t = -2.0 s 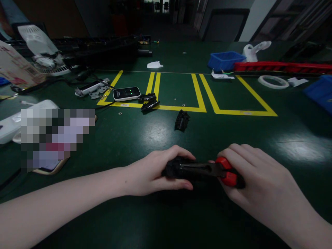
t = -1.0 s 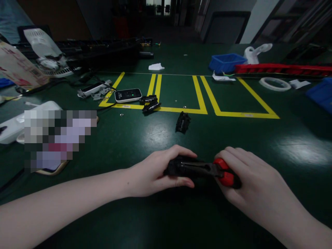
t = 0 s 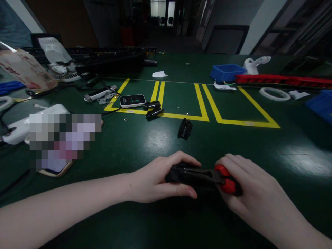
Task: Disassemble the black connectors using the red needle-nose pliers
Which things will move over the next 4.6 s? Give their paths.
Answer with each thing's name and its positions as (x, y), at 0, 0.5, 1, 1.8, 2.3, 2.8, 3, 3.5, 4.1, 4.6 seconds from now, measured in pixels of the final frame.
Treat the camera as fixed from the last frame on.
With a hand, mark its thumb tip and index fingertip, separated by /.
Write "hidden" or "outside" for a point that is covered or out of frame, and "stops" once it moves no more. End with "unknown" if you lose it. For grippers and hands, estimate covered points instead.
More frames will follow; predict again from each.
red needle-nose pliers: (221, 178) (220, 178) (227, 175) (224, 191) (230, 191) (233, 192) (236, 182) (229, 183) (226, 183) (228, 186)
black connector: (185, 175) (186, 174) (182, 163) (186, 168) (191, 172) (193, 180) (189, 174) (186, 170) stops
left hand: (203, 200)/(201, 168) (203, 202)/(208, 166) (195, 181)/(200, 153) (199, 188)/(205, 153) (194, 200)/(210, 159) (189, 213)/(208, 161) (188, 206)/(204, 154) (187, 203)/(200, 147) (186, 199)/(199, 148) (189, 202)/(200, 148)
right hand: (224, 180)/(218, 177) (221, 179)/(212, 171) (224, 176)/(218, 167) (217, 182)/(208, 181) (219, 179)/(213, 179) (221, 181)/(215, 179) (226, 178)/(217, 167) (214, 183)/(216, 171) (218, 183)/(218, 178) (228, 188)/(225, 184)

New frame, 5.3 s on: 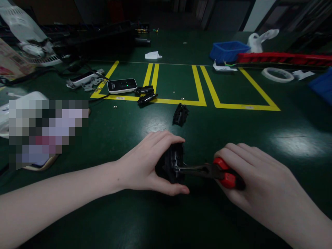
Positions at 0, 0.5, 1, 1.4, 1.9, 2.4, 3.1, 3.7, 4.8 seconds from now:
black connector: (175, 163) (175, 164) (174, 167) (174, 160) (174, 161) (175, 164) (175, 166) (175, 165) (173, 169)
left hand: (190, 195)/(187, 144) (189, 195)/(189, 145) (190, 198)/(187, 152) (190, 193)/(189, 141) (190, 191)/(188, 141) (189, 196)/(188, 144) (188, 199)/(189, 145) (188, 196)/(189, 145) (189, 203)/(189, 156)
right hand: (224, 175)/(218, 168) (223, 173)/(218, 173) (223, 175)/(218, 171) (220, 173)/(218, 172) (218, 173)/(217, 171) (220, 173)/(221, 174) (221, 176)/(219, 176) (216, 170)/(214, 168) (220, 172)/(217, 171)

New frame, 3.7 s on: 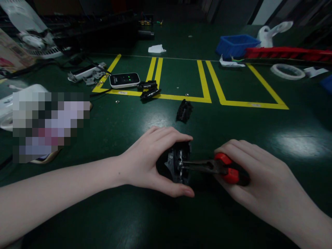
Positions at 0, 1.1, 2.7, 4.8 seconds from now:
red needle-nose pliers: (223, 168) (224, 170) (240, 126) (222, 163)
black connector: (178, 162) (176, 166) (168, 134) (172, 147)
left hand: (192, 194)/(194, 143) (193, 201)/(193, 153) (183, 146)/(182, 120) (188, 181)/(189, 127)
right hand: (220, 169)/(218, 166) (224, 170)/(222, 169) (257, 130)/(224, 122) (232, 188)/(235, 145)

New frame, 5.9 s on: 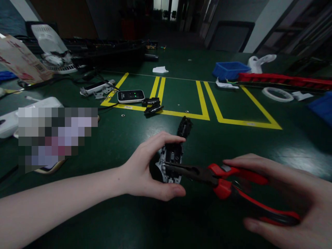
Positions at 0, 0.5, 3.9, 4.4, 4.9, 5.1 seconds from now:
red needle-nose pliers: (219, 181) (220, 180) (228, 184) (227, 183) (226, 181) (226, 180)
black connector: (171, 163) (171, 162) (170, 167) (168, 169) (171, 158) (170, 157)
left hand: (185, 197)/(188, 143) (183, 199)/(189, 145) (184, 208)/(191, 151) (179, 214)/(190, 156) (178, 198)/(178, 124) (165, 192)/(181, 132)
right hand: (229, 207)/(225, 162) (228, 190)/(228, 155) (240, 206)/(233, 166) unknown

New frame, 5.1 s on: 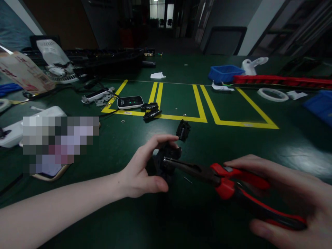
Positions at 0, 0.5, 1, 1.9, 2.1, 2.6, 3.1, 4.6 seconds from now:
red needle-nose pliers: (223, 181) (214, 182) (212, 182) (216, 182) (217, 181) (220, 183) (219, 182) (225, 178)
left hand: (162, 193)/(177, 136) (145, 161)/(185, 159) (158, 188)/(178, 133) (171, 190)/(175, 128) (171, 188)/(174, 126) (165, 195)/(175, 126) (167, 192)/(175, 126) (182, 179)/(183, 138)
right hand: (237, 206)/(230, 164) (219, 208)/(221, 169) (217, 209)/(214, 168) (226, 206)/(221, 168) (228, 203)/(222, 165) (227, 201)/(227, 164) (234, 209)/(227, 169) (236, 206)/(237, 164)

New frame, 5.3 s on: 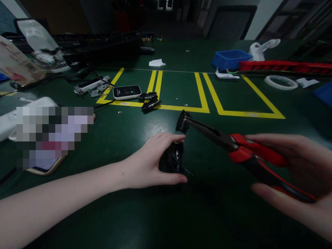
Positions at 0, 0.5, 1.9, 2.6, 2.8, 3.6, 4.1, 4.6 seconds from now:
red needle-nose pliers: (239, 148) (232, 146) (232, 133) (236, 131) (234, 131) (233, 132) (228, 134) (227, 135)
black connector: (174, 157) (180, 161) (173, 144) (167, 114) (166, 114) (163, 113) stops
black connector: (183, 121) (183, 121) (183, 121) (183, 121) (184, 124) (173, 171) (170, 168) (168, 160)
left hand: (188, 184)/(190, 141) (181, 174)/(188, 168) (170, 153)/(176, 130) (167, 118)/(173, 101) (179, 134)/(193, 105) (180, 199)/(190, 150) (178, 203)/(187, 149) (178, 192)/(177, 128)
right hand: (243, 175)/(243, 139) (238, 175)/(236, 138) (234, 151)/(229, 135) (243, 145)/(228, 133) (241, 146)/(228, 132) (236, 149)/(227, 132) (234, 153)/(225, 135) (231, 153)/(223, 135)

